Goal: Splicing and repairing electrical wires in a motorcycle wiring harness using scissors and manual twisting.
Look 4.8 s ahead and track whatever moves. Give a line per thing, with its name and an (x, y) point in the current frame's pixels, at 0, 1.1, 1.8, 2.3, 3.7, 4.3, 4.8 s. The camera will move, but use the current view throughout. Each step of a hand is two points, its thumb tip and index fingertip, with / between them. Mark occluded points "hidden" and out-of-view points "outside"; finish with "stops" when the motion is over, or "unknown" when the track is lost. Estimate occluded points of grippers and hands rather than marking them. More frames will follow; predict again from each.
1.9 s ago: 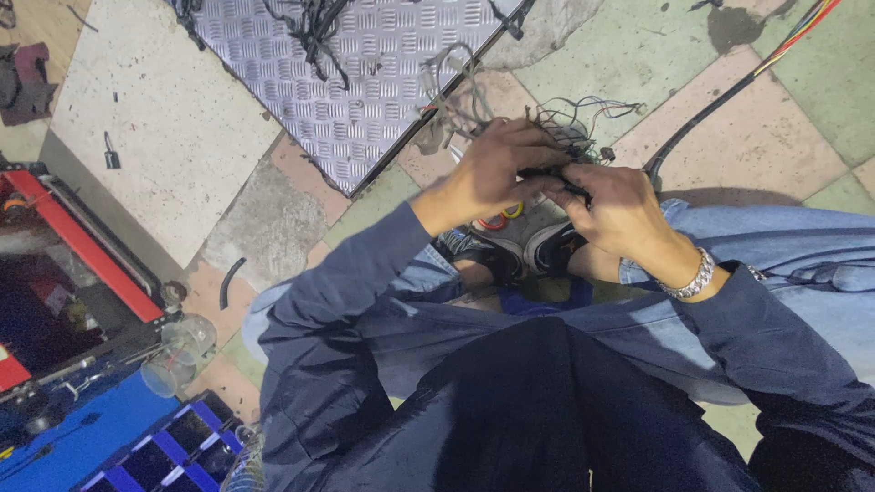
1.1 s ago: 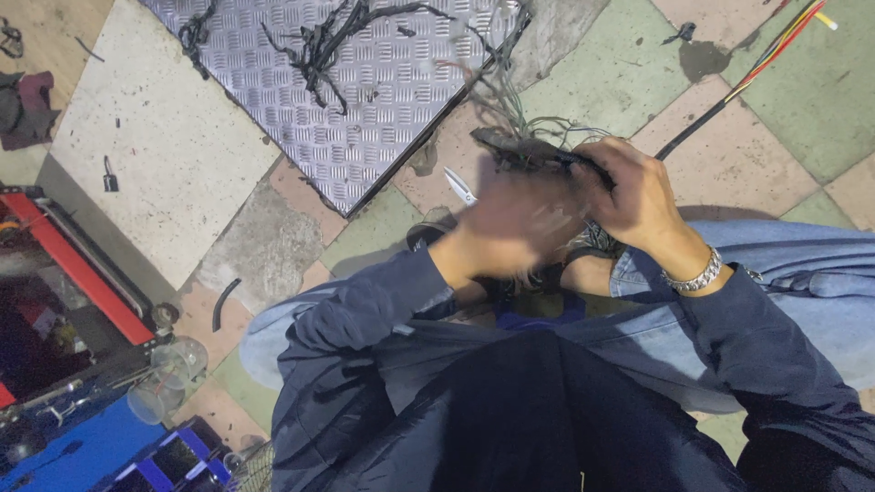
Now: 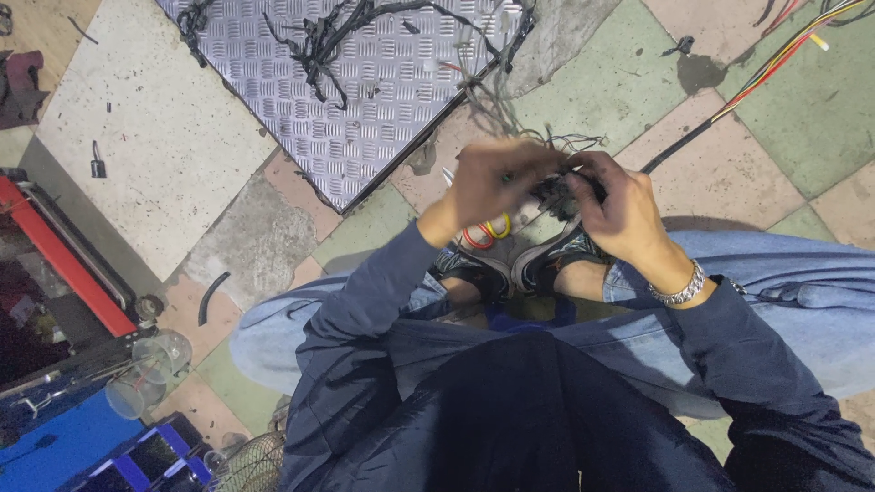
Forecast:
motorcycle wiring harness: (567, 167) (555, 189) (561, 188) (603, 122) (548, 176) (546, 181) (547, 190)
strip of old black tape: hidden hidden hidden (596, 165) hidden (576, 154) (567, 141)
left hand: (544, 173)/(561, 158) (557, 188)/(549, 197) (555, 158)/(545, 176) (584, 210)/(578, 209) (541, 150)/(524, 173) (618, 109)/(601, 109) (545, 233)/(520, 235)
right hand: (574, 178)/(570, 163) (548, 208)/(553, 200) (552, 226)/(551, 214) (626, 130)/(620, 129) (559, 206)/(560, 193) (551, 190)/(554, 195) (553, 206)/(562, 160)

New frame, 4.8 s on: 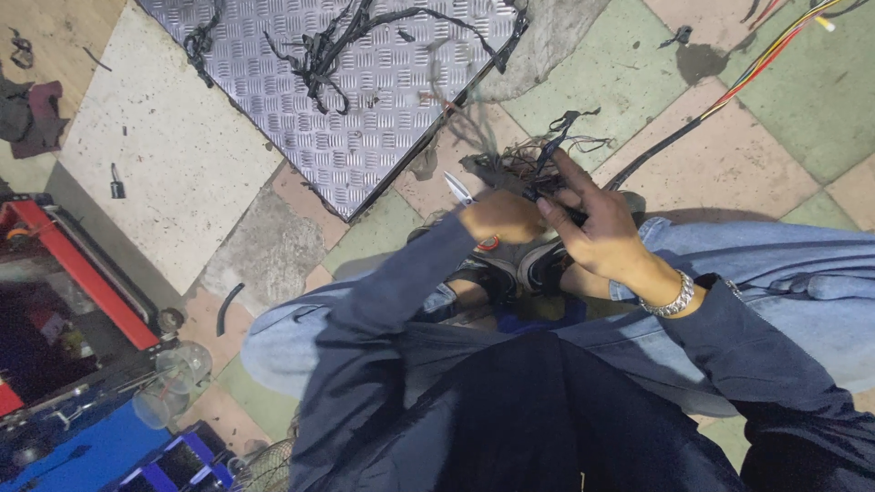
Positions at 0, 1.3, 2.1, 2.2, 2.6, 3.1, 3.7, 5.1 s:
motorcycle wiring harness: (544, 186) (551, 168) (532, 186) (534, 189) (539, 187) (534, 188) (532, 180) (523, 181)
strip of old black tape: (558, 137) (544, 183) (544, 170) hidden hidden hidden hidden hidden
left hand: (546, 229)/(523, 232) (533, 208)/(531, 210) (550, 184)/(546, 155) (552, 192)/(557, 171) (520, 193)/(538, 166) (525, 177)/(531, 158) (529, 188)/(523, 186) (535, 180)/(536, 147)
right hand: (547, 203)/(555, 156) (576, 169)/(570, 175) (542, 198)/(551, 203) (538, 193)/(549, 199) (543, 193)/(546, 190) (548, 203)/(537, 201) (546, 186)/(543, 204) (537, 204)/(527, 181)

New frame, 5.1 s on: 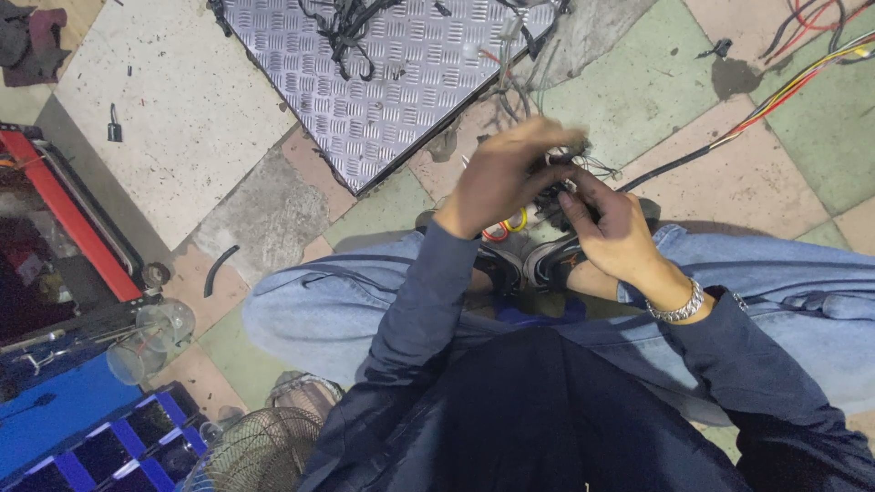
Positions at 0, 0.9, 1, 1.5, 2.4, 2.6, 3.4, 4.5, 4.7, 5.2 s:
motorcycle wiring harness: (561, 171) (575, 167) (580, 165) (561, 178) (560, 179) (564, 186) (545, 193) (574, 177) (582, 169) (556, 169)
left hand: (575, 171)/(584, 136) (559, 175)/(581, 145) (557, 170)/(572, 158) (577, 190)/(580, 187) (536, 191)/(527, 160) (558, 181)/(570, 169) (577, 200)/(574, 209) (587, 159)/(577, 158) (580, 141)/(572, 148) (572, 167)/(575, 170)
right hand: (570, 197)/(562, 172) (588, 174)/(582, 168) (593, 171)/(586, 174) (580, 182)/(575, 200) (573, 186)/(574, 181) (562, 197)/(565, 200) (560, 205)/(557, 208) (550, 203)/(554, 193) (542, 211)/(552, 211) (567, 179)/(558, 190)

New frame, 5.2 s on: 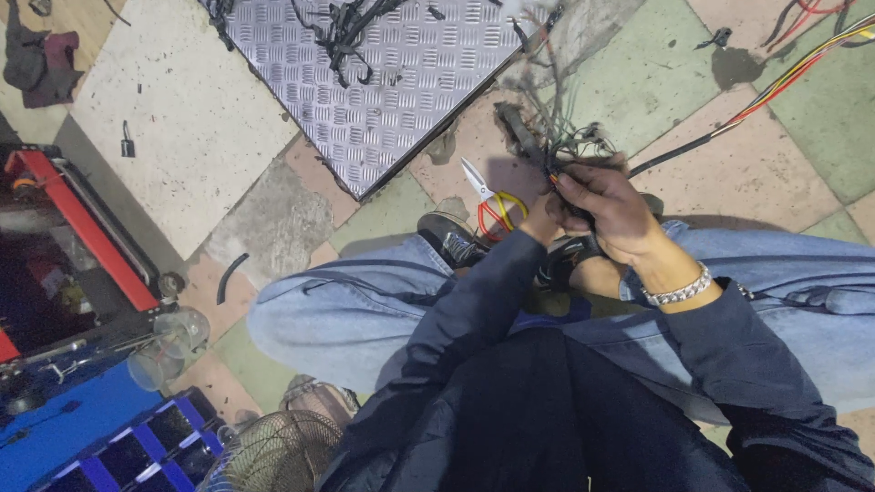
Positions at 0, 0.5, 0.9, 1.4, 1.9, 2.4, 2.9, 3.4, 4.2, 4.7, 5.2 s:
motorcycle wiring harness: (550, 167) (551, 164) (574, 163) (588, 143) (617, 126) (594, 148) (590, 149) (587, 152) (602, 143) (602, 143) (632, 122)
strip of old black tape: hidden hidden hidden (539, 129) (600, 167) (586, 146) (574, 126) (556, 113) hidden hidden hidden
left hand: (567, 164)/(570, 167) (543, 136)/(539, 134) (570, 140)/(567, 125) (568, 125)/(560, 145) (580, 273)/(600, 253) (587, 162)/(584, 147) (562, 133)/(578, 106) (555, 101)/(539, 81) (610, 178)/(595, 139) (602, 204)/(595, 195) (521, 272)/(513, 253)
right hand: (558, 177)/(550, 188) (567, 178)/(553, 166) (580, 181)/(588, 162) (597, 155)/(596, 150) (637, 125)/(620, 147) (610, 153)/(603, 143) (594, 161)/(598, 153) (595, 162)/(604, 161) (591, 153)/(590, 148) (595, 145)/(619, 160) (617, 116)/(634, 139)

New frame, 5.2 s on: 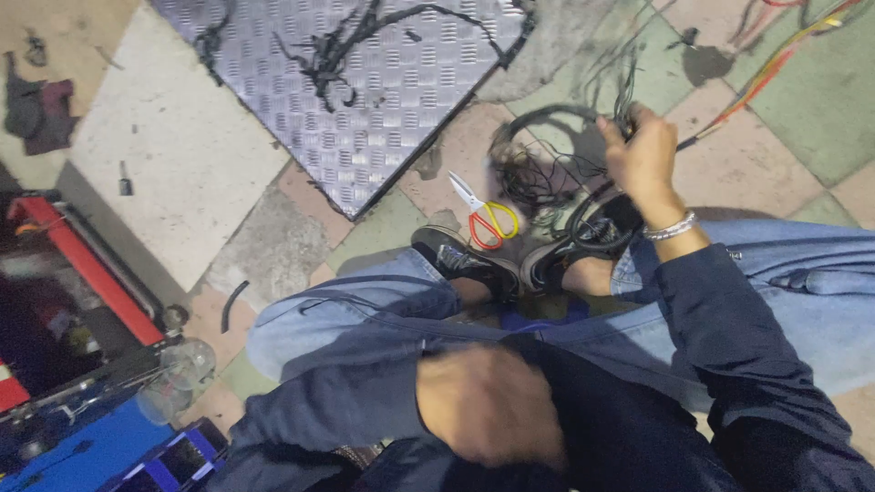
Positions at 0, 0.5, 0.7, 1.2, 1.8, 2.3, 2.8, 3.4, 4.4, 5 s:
motorcycle wiring harness: (608, 126) (572, 147) (566, 155) (570, 153) (611, 128) (607, 133) (566, 159) (581, 145) (571, 156) (572, 167)
left hand: (508, 280)/(500, 262) (356, 49)/(344, 11) (553, 184)/(563, 136) (548, 142)/(554, 111) (598, 210)/(613, 198) (587, 186)/(577, 141) (542, 152)/(541, 124) (559, 153)/(565, 137) (575, 163)/(572, 166) (574, 178)/(569, 170)
right hand: (593, 121)/(612, 142) (573, 172)/(579, 136) (569, 179)/(562, 142) (568, 165)/(572, 148) (627, 127)/(619, 127) (618, 142)/(616, 128) (578, 176)/(569, 152) (591, 153)/(586, 144) (571, 186)/(581, 157) (583, 188)/(575, 155)

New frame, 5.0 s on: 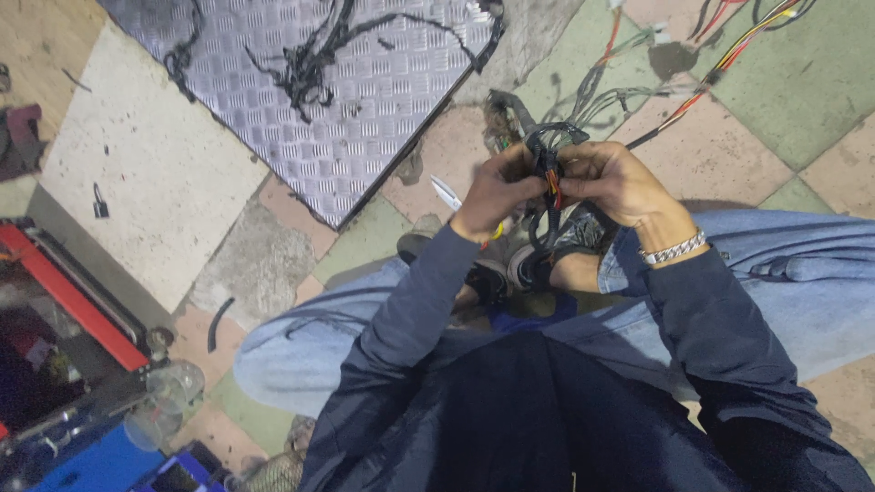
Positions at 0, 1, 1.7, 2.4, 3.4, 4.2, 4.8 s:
motorcycle wiring harness: (550, 167) (550, 126) (539, 47) (533, 26) (570, 60) (541, 27) (505, 119)
black corrugated wire sleeve: (552, 225) (537, 164) (587, 130) (576, 46) outside outside hidden
left hand: (552, 178)/(547, 170) (530, 136)/(524, 128) (518, 101)/(525, 46) (550, 65)/(540, 30) (570, 53)/(568, 38) outside (455, 68)/(457, 52)
right hand: (562, 186)/(552, 155) (564, 145)/(578, 145) (544, 43)/(565, 20) outside (616, 43)/(638, 70) (619, 71)/(611, 55) unknown

